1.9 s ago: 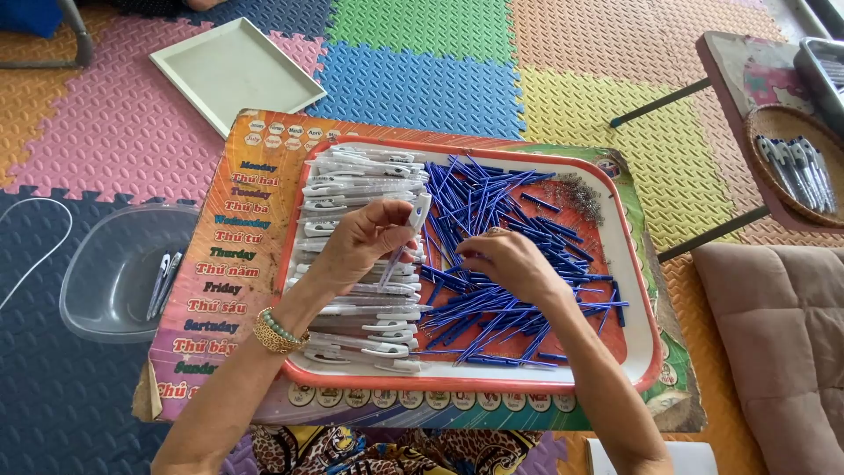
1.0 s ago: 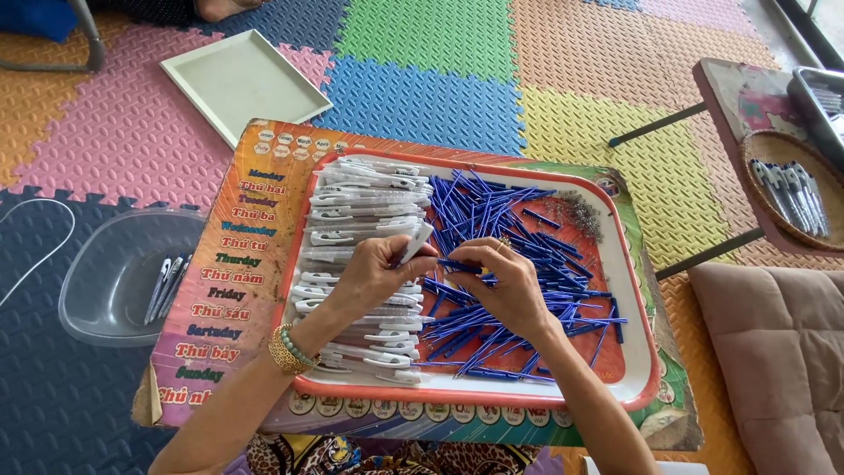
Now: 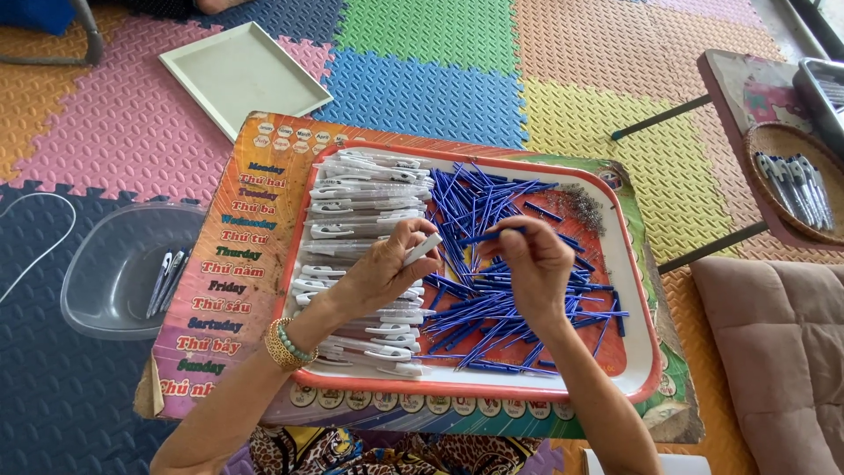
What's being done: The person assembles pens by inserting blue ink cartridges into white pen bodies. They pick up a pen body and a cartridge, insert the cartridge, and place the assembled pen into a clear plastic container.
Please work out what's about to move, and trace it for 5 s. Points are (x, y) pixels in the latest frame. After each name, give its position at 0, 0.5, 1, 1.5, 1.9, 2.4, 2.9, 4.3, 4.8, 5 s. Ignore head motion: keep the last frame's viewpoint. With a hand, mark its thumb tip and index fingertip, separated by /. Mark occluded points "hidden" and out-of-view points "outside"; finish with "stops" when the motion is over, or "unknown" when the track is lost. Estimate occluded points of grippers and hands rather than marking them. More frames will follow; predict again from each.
blue pen plunger: (485, 236) (478, 243) (471, 250) (473, 250) (483, 243) (471, 252) stops
left hand: (437, 262)/(437, 235) (439, 272)/(453, 243) (437, 271)/(456, 245) stops
right hand: (507, 233)/(497, 227) (499, 238)/(492, 231) (482, 245)/(476, 237) (476, 249)/(469, 240) (507, 232)/(500, 228) (478, 248)/(472, 242) (482, 244)/(478, 241) (478, 246)/(470, 234) (470, 253)/(458, 246) (469, 254)/(458, 243)

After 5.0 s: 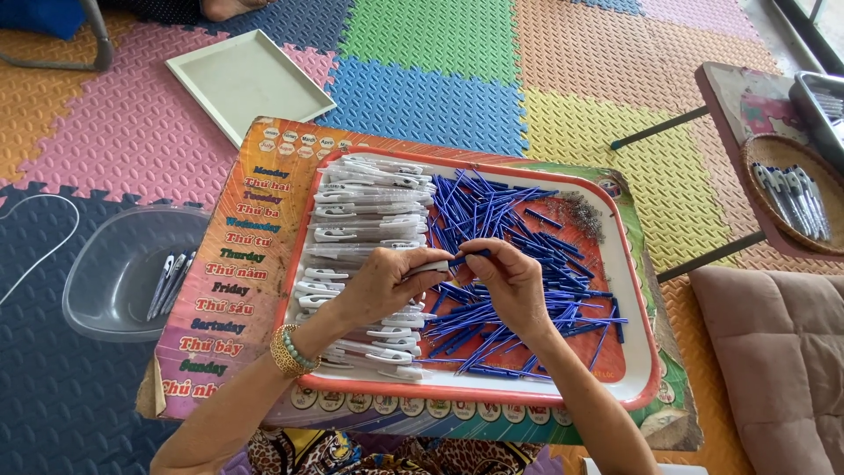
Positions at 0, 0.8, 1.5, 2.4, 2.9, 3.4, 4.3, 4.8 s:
white pen body: (421, 269) (417, 265) (415, 264) (422, 272) (423, 271) (423, 268) (405, 243) (90, 219)
left hand: (440, 273)/(455, 256) (435, 272)/(449, 253) (436, 270)/(448, 251) (443, 278)/(455, 260) (441, 276)/(452, 260) (443, 279)/(449, 259) (408, 255)/(422, 227) (98, 227)/(97, 195)
right hand: (470, 259)/(459, 248) (504, 244)/(494, 236) (490, 248)/(486, 237) (472, 259)/(469, 251) (473, 257)/(467, 251) (458, 261)/(455, 249) (503, 232)/(490, 221) (503, 237)/(493, 227)

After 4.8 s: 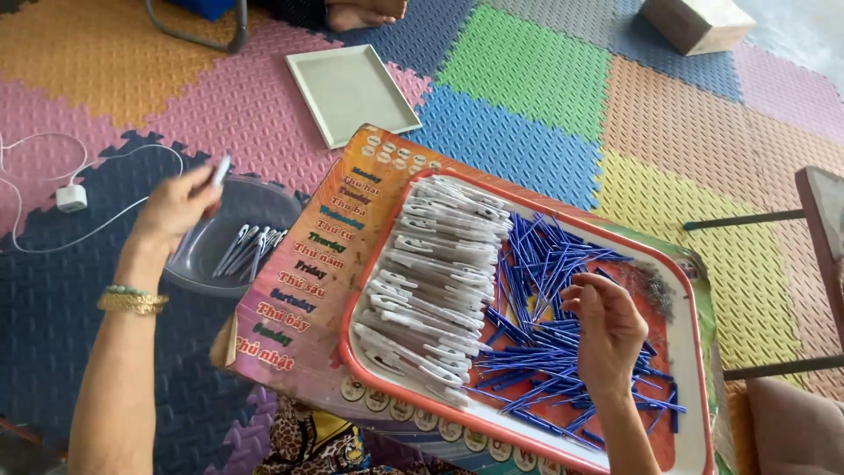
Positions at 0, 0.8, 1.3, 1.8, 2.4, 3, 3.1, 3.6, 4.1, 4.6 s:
blue ink cartridge: hidden hidden hidden hidden (514, 282) (505, 282) (504, 284) (501, 285) (610, 286) (573, 300)
left hand: (220, 188)/(226, 161) (419, 225)/(429, 196) (510, 320)/(521, 306) (505, 320)/(516, 310) (510, 311)/(526, 287) (513, 323)/(522, 314) (512, 325)/(519, 315) (511, 328)/(516, 318) (496, 276)/(506, 278) (501, 285)/(512, 284)
right hand: (586, 291)/(577, 279) (548, 280)/(548, 275) (558, 295)/(562, 289) (566, 306)/(568, 305) (528, 320)/(527, 316) (521, 325)/(521, 323) (519, 327)/(521, 326) (518, 329)/(516, 328) (572, 292)/(573, 277) (545, 298)/(541, 289)

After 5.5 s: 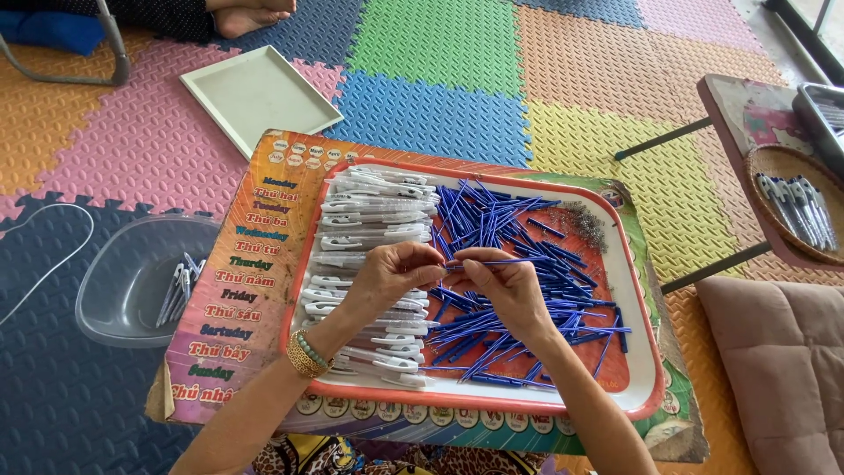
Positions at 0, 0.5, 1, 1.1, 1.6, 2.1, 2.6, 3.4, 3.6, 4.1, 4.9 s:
blue ink cartridge: (496, 263) (505, 255) (510, 265) (511, 264) (517, 270) (539, 255) hidden hidden hidden hidden hidden
white pen body: hidden (378, 217) (395, 206) (394, 206) (415, 229) (467, 251) (452, 265) (423, 255) (423, 249) (412, 254) (423, 264)
blue pen plunger: hidden hidden hidden hidden hidden hidden hidden hidden (534, 225) (483, 226) (469, 244)
left hand: (441, 272)/(445, 258) (378, 218)/(379, 208) (394, 198)/(394, 184) (385, 198)/(387, 186) (401, 221)/(401, 215) (455, 265)/(451, 227) (446, 271)/(453, 258) (424, 268)/(435, 241) (416, 259)/(435, 231) (420, 260)/(431, 238) (425, 272)/(440, 245)
right hand: (468, 267)/(454, 257) (485, 257)/(474, 249) (478, 260)/(470, 250) (481, 260)/(471, 250) (479, 257)/(472, 247) (498, 251)/(493, 240) (482, 259)/(480, 253) (529, 249)/(528, 234) (537, 239)/(536, 229) (479, 229)/(493, 207) (473, 241)/(476, 235)

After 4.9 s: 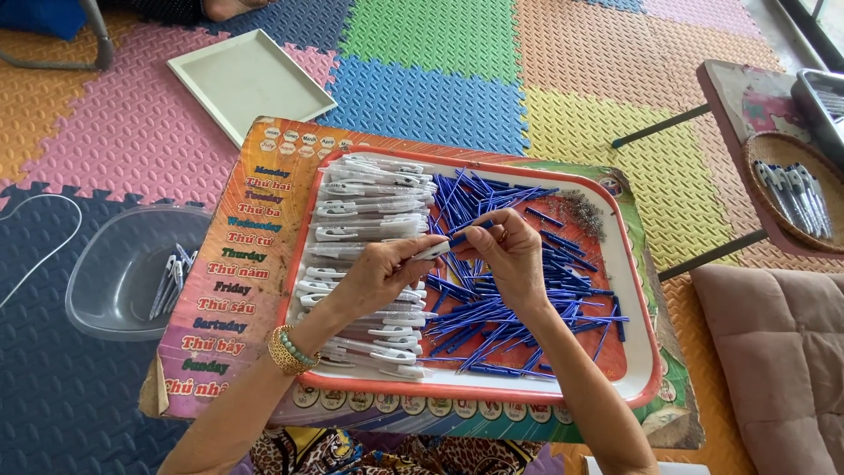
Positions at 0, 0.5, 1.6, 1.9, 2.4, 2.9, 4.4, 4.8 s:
right hand: (474, 230)/(477, 225) (463, 239)/(459, 234) (459, 239)/(451, 236) (467, 233)/(463, 240) (480, 228)/(474, 226) (464, 234)/(458, 236) (507, 221)/(497, 213) (505, 222)/(494, 218)

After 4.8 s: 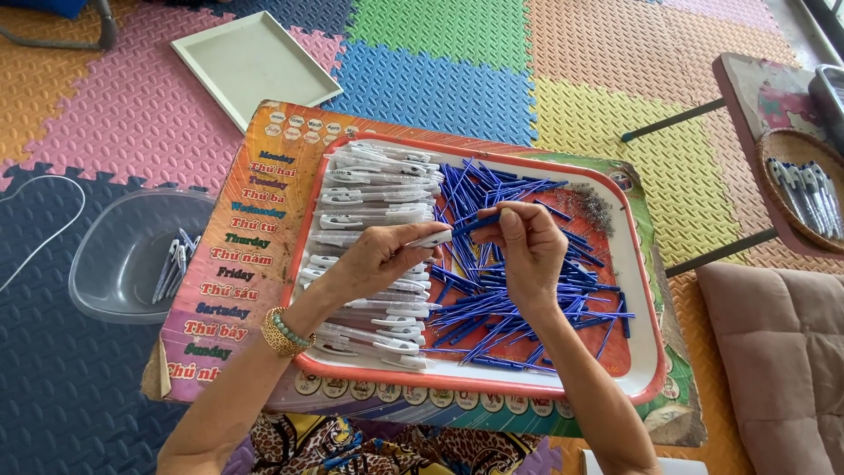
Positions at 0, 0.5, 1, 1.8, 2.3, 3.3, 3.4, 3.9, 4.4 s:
blue pen plunger: (476, 223) (471, 230) (467, 235) (461, 241) (460, 242) hidden hidden hidden hidden
right hand: (513, 214)/(501, 208) (497, 224)/(489, 218) (484, 230)/(476, 223) (465, 234)/(457, 234) (459, 242)/(458, 233) (461, 239)/(454, 245) (463, 237)/(456, 245) (456, 244)/(447, 232) (453, 245)/(448, 225)

